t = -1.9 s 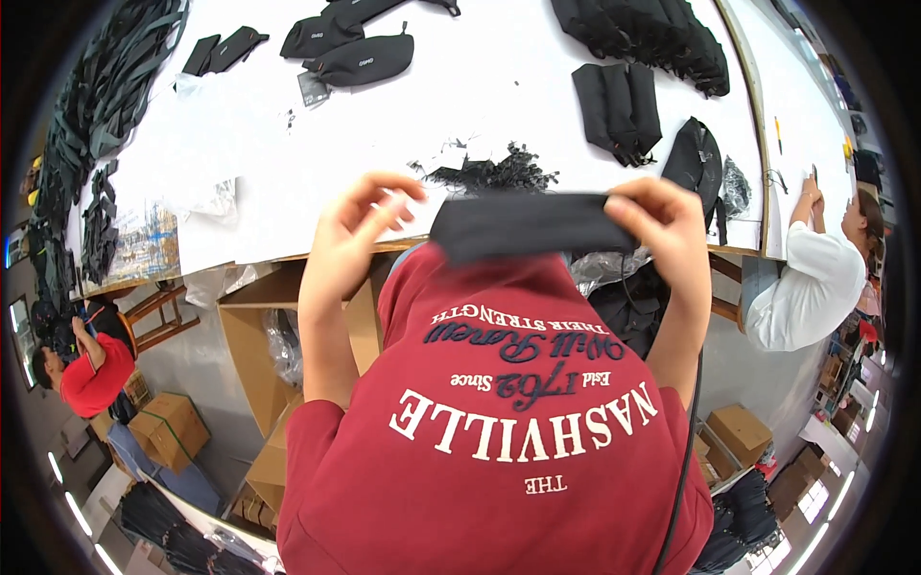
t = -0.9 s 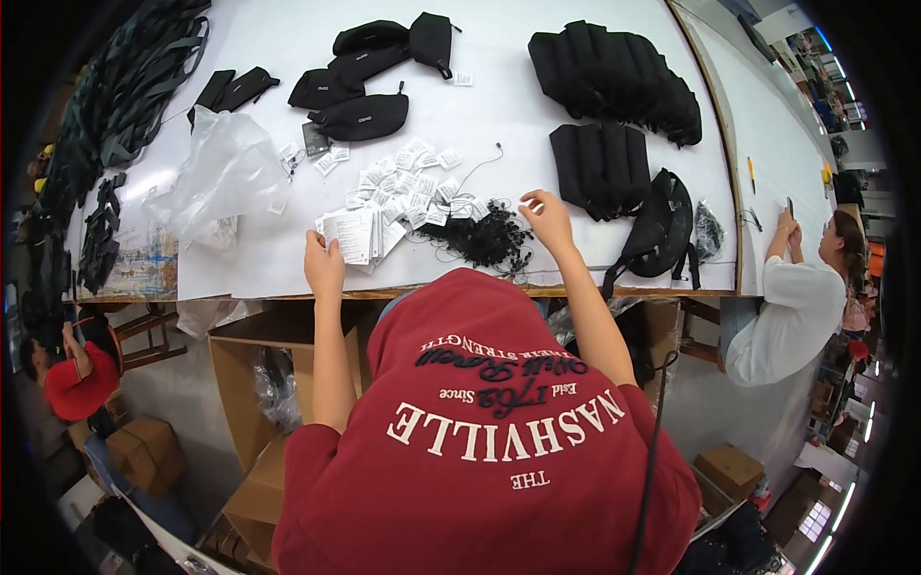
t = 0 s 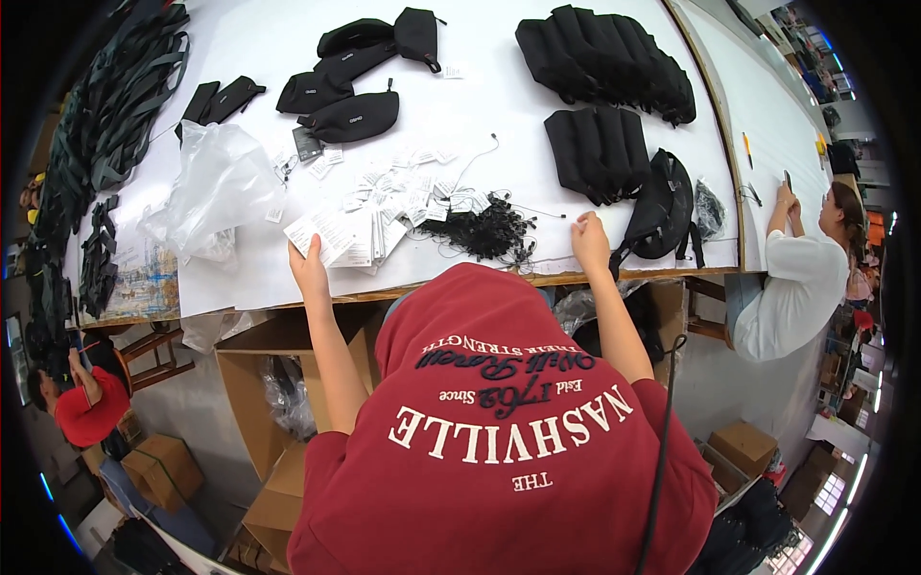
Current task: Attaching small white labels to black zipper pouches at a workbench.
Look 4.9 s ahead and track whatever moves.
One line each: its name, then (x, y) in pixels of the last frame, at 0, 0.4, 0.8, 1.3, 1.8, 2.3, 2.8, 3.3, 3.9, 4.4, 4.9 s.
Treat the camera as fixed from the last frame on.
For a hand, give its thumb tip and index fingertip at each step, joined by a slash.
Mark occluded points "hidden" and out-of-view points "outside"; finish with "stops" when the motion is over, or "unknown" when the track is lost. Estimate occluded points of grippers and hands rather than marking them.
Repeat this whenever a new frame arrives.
printed hang tag: (319, 234) (322, 230) (325, 231) (352, 228) (427, 225) (463, 249) (470, 247) (465, 236) (464, 258) (450, 225) (466, 234)
thin black tag string: (550, 214) (556, 215) (556, 215) (551, 210) (537, 220) (497, 234) (494, 229) (489, 218) (482, 240) (467, 211) (483, 221)
left hand: (314, 233)/(303, 223) (328, 231)/(314, 218) (331, 225)/(315, 219) (380, 219)/(354, 209) (442, 238)/(435, 212) (478, 251)/(477, 236) (469, 251)/(477, 227) (458, 239)/(471, 211) (468, 233)/(476, 238) (403, 144)/(405, 134) (334, 155)/(327, 151)
right hand: (573, 225)/(579, 222) (580, 221)/(585, 221) (575, 221)/(582, 219) (559, 213)/(563, 207) (539, 223)/(543, 226) (500, 244)/(506, 239) (495, 237)/(503, 231) (485, 223)/(497, 211) (489, 245)/(496, 235) (471, 209)/(474, 215) (483, 224)/(484, 230)

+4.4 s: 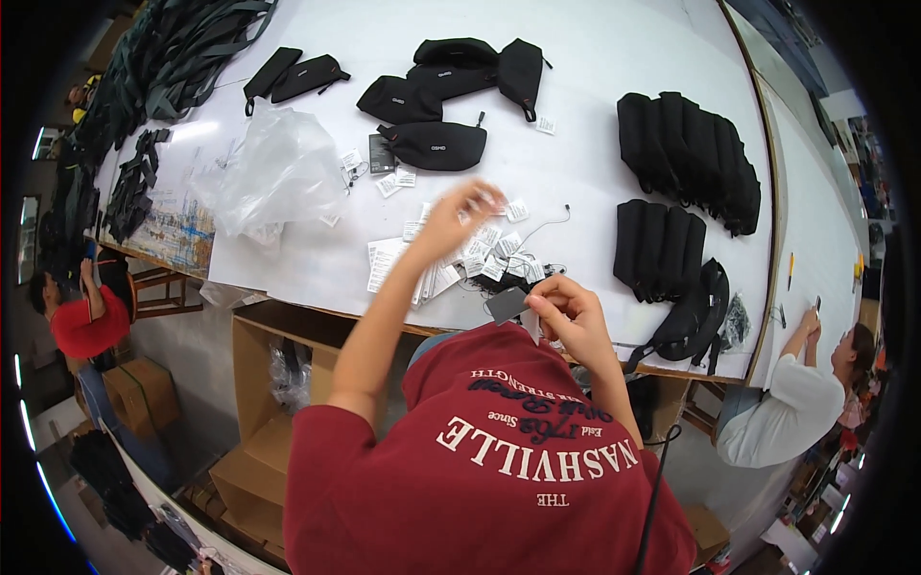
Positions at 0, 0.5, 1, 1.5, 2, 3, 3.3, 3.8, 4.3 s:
black zipper pouch: (437, 145) (447, 162) (489, 286) (526, 304) (519, 309) (522, 321) (522, 321) (521, 330) (541, 314)
printed hang tag: (508, 305) (519, 312) (527, 322) hidden hidden (526, 357) (522, 362) (546, 355) (577, 342)
thin black tag string: (528, 299) (538, 307) (515, 309) (532, 319) (513, 314) (537, 342) (535, 339) (566, 332) hidden
left hand: (481, 200)/(485, 190) (406, 179)/(399, 173) (497, 309)/(504, 297) (495, 301)/(499, 296) (503, 311)/(503, 305) (525, 348)/(523, 346) (526, 344)/(525, 342) (500, 330)/(496, 314) (521, 305)/(521, 287)
right hand: (533, 300)/(533, 304) (537, 310)/(536, 314) (521, 320)/(522, 316) (550, 330)/(554, 325) (527, 328)/(530, 323) (542, 341)/(545, 330) (537, 339)/(547, 333) (582, 309)/(585, 302) (601, 314)/(604, 308)

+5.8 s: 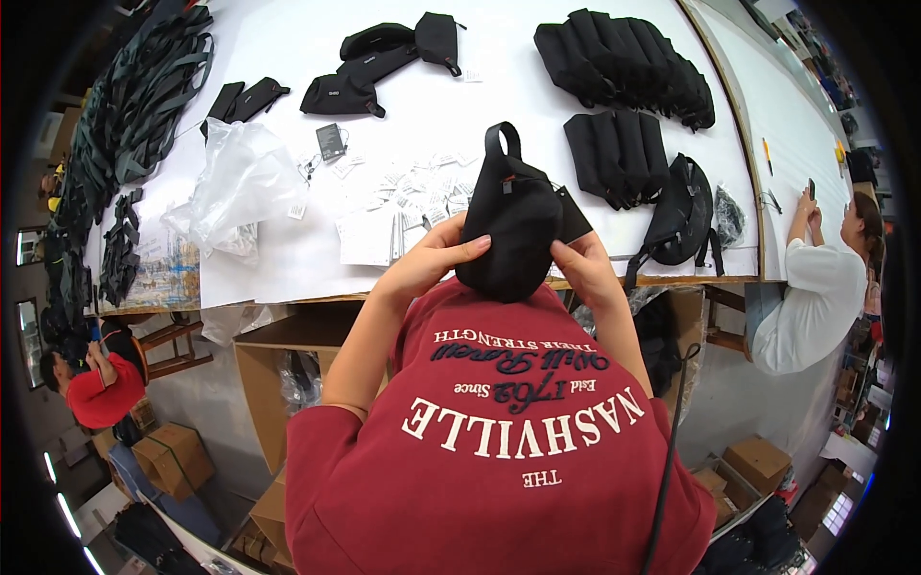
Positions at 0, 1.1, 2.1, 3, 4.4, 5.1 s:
black zipper pouch: (511, 230) (501, 260) (503, 253) (502, 212) (423, 157) (510, 214)
left hand: (486, 238)/(501, 218) (495, 275)/(483, 266) (480, 210)/(472, 205) (477, 160)/(470, 156) (429, 163)/(425, 142) (514, 207)/(519, 189)
right hand: (547, 240)/(546, 199) (588, 167)/(573, 185) (527, 257)/(549, 246) (524, 232)/(544, 221) (533, 237)/(544, 200) (566, 146)/(571, 125)

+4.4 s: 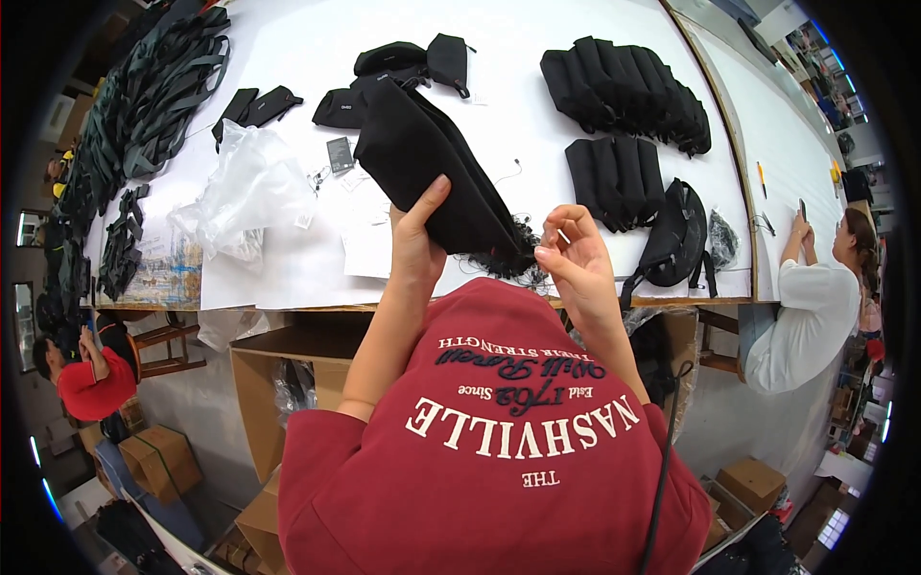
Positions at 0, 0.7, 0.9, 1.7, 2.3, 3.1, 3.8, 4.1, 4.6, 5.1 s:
black zipper pouch: (435, 172) (515, 229) (510, 226) (450, 187) (489, 217) (441, 188) (489, 208) (499, 236) (498, 274) (504, 315)
left hand: (440, 179)/(436, 159) (519, 223)/(524, 208) (511, 215)/(520, 207) (440, 170)/(463, 179) (487, 200)/(502, 197) (425, 162)/(447, 182) (443, 226)/(407, 178) (442, 239)/(430, 199) (442, 258)/(435, 251) (423, 306)/(437, 295)
right hand: (535, 253)/(547, 218) (569, 167)/(575, 147) (556, 187)/(563, 179) (494, 274)/(497, 263) (530, 191)/(536, 185) (486, 279)/(488, 270) (532, 238)/(541, 196) (538, 243)/(544, 213) (549, 259)/(551, 249) (551, 361)/(549, 331)

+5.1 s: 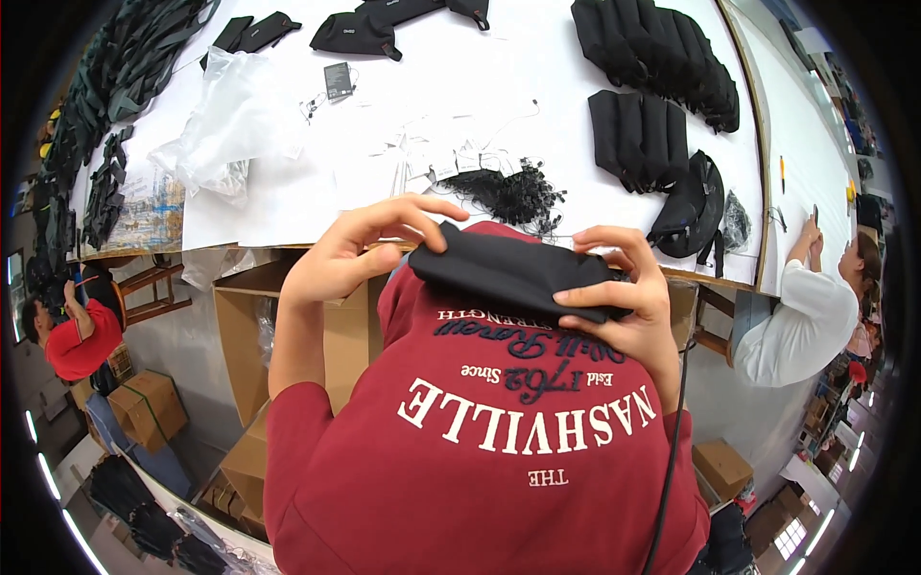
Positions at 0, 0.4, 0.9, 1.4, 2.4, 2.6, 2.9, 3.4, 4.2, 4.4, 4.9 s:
black zipper pouch: (518, 273) (515, 306) (512, 311) (683, 133) (667, 144) (672, 143) stops
printed hang tag: (364, 187) (364, 187) (364, 187) (364, 187) (364, 187) (364, 187) (364, 187) (363, 185) (362, 187) (367, 187) (456, 170)
thin black tag string: hidden hidden hidden hidden hidden hidden hidden (537, 170) (582, 193) (569, 189) (529, 166)
left hand: (424, 256)/(441, 243) (443, 304)/(448, 280) (442, 305)/(429, 302) (398, 204)/(391, 186) (355, 195)/(315, 181) (358, 198)/(328, 186) (356, 193)/(331, 184) (356, 191)/(334, 190) (348, 189)/(330, 187) (363, 185)/(357, 175) (487, 183)/(470, 144)
right hand: (563, 329)/(565, 296) (585, 309)/(583, 275) (593, 310)/(588, 301) (713, 172)/(711, 166) (659, 156)/(661, 156) (669, 160)/(675, 159) (672, 160)/(687, 153) (540, 164)/(544, 163) (597, 205)/(607, 201) (581, 193)/(589, 195) (542, 173)/(547, 170)

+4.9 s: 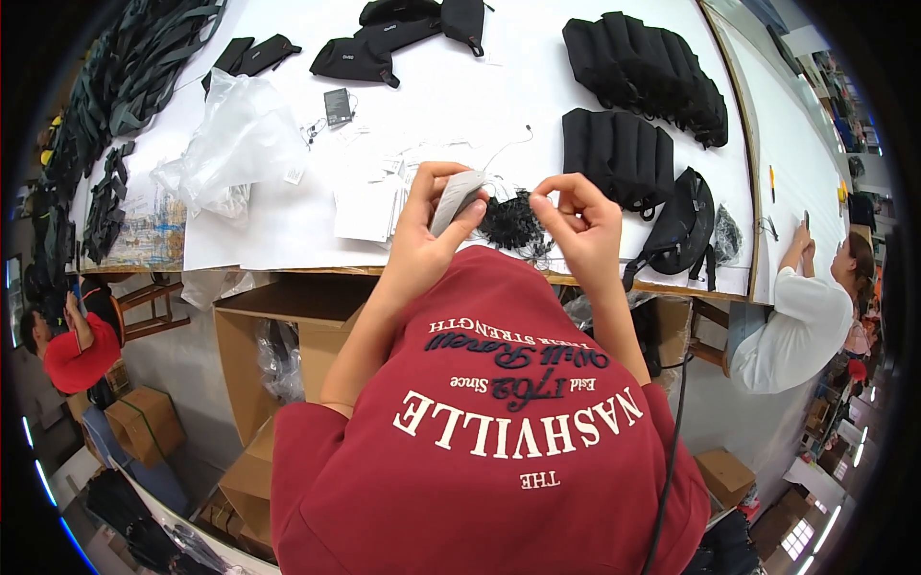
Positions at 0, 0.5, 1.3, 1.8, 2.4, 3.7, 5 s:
black zipper pouch: (351, 60) (351, 60) (351, 60) (351, 60) (351, 60) (351, 60) (415, 113)
printed hang tag: (455, 200) (475, 218) (479, 259) (474, 224) (477, 248) (479, 261) (504, 185)
thin black tag string: (524, 194) (507, 196) (496, 210) (498, 191) (503, 217) (496, 239) (491, 192)
left hand: (484, 211)/(468, 174) (485, 216)/(492, 195) (487, 197)/(492, 205) (487, 232)/(483, 200) (479, 229)/(480, 221) (467, 242)/(477, 240) (447, 147)/(446, 147)
right hand: (536, 201)/(541, 198) (513, 204)/(522, 196) (508, 183)/(506, 200) (517, 191)/(511, 192) (503, 231)/(510, 227) (505, 244)/(507, 232) (498, 196)/(502, 198)

